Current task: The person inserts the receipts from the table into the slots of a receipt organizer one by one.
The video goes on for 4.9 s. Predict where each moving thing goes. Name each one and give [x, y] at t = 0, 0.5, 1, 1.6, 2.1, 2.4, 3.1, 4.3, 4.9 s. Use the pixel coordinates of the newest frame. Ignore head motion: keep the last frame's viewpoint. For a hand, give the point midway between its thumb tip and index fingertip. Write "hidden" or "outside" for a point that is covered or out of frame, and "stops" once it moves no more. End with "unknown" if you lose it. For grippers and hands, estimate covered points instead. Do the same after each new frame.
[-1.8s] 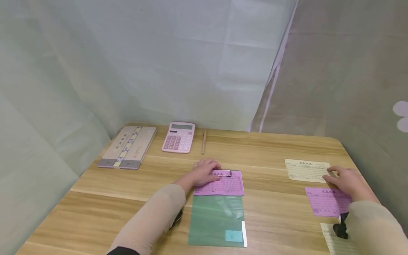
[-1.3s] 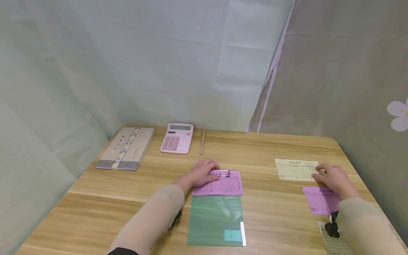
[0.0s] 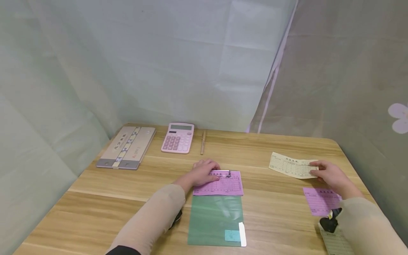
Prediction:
yellow paper receipt: [294, 167] [285, 159] [262, 166] [245, 187] [227, 198] [224, 199] [220, 196] [217, 191] [218, 191]
green clipboard receipt organizer: [217, 210] [217, 210] [217, 210] [217, 210] [217, 210] [217, 210] [218, 219] [218, 212] [221, 212]
right hand: [303, 169] [295, 158] [272, 163] [252, 179] [235, 189] [231, 189] [225, 187] [223, 184] [223, 183]

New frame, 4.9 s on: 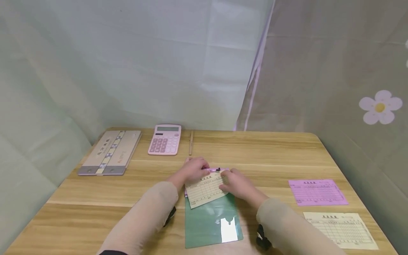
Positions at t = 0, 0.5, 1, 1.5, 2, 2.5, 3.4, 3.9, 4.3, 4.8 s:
right hand: [213, 182] [214, 181] [214, 178] [213, 178] [214, 179] [222, 182] [291, 179] [313, 186] [323, 188] [326, 189]

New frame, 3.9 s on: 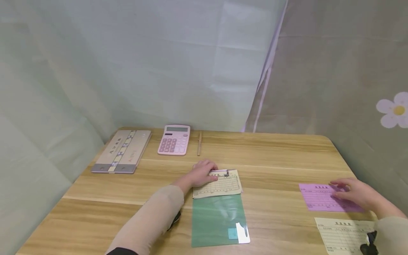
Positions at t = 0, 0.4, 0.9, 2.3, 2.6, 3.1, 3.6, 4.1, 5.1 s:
purple paper receipt: [330, 198] [331, 198] [330, 196] [323, 193] [315, 188] [301, 179] [283, 170] [261, 176] [224, 197]
right hand: [325, 190] [335, 193] [339, 194] [330, 191] [326, 187] [310, 178] [293, 168] [269, 172] [229, 186]

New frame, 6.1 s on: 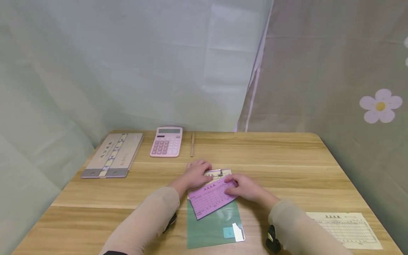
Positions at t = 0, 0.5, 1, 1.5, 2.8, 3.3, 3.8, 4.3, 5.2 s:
purple paper receipt: [213, 197] [212, 194] [212, 193] [210, 186] stops
yellow paper receipt: [344, 229] [344, 229] [344, 229] [344, 229] [344, 229] [344, 229] [344, 229] [344, 229] [330, 219]
green clipboard receipt organizer: [214, 219] [215, 215] [215, 213] stops
right hand: [217, 187] [217, 187] [217, 186] [216, 181] [244, 182] [285, 187] [307, 195] [325, 203] [333, 208]

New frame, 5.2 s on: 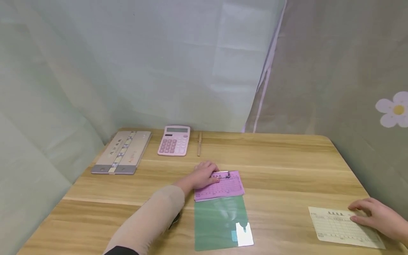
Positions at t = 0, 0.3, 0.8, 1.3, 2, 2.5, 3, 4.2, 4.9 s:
yellow paper receipt: [345, 227] [329, 218] [319, 208] [312, 203] [312, 201] [306, 196] [295, 185] [271, 167] [252, 187]
right hand: [344, 215] [333, 208] [323, 203] [312, 197] [316, 199] [305, 186] [296, 181] [275, 164] [254, 180]

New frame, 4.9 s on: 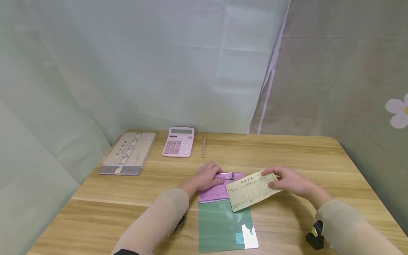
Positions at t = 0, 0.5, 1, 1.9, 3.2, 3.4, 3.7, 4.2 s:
yellow paper receipt: [254, 190] [239, 200] [228, 200] [226, 198] [224, 195] [223, 192] [221, 189] [221, 187]
right hand: [259, 181] [243, 188] [231, 189] [228, 188] [228, 188] [227, 186] [226, 183] [225, 182]

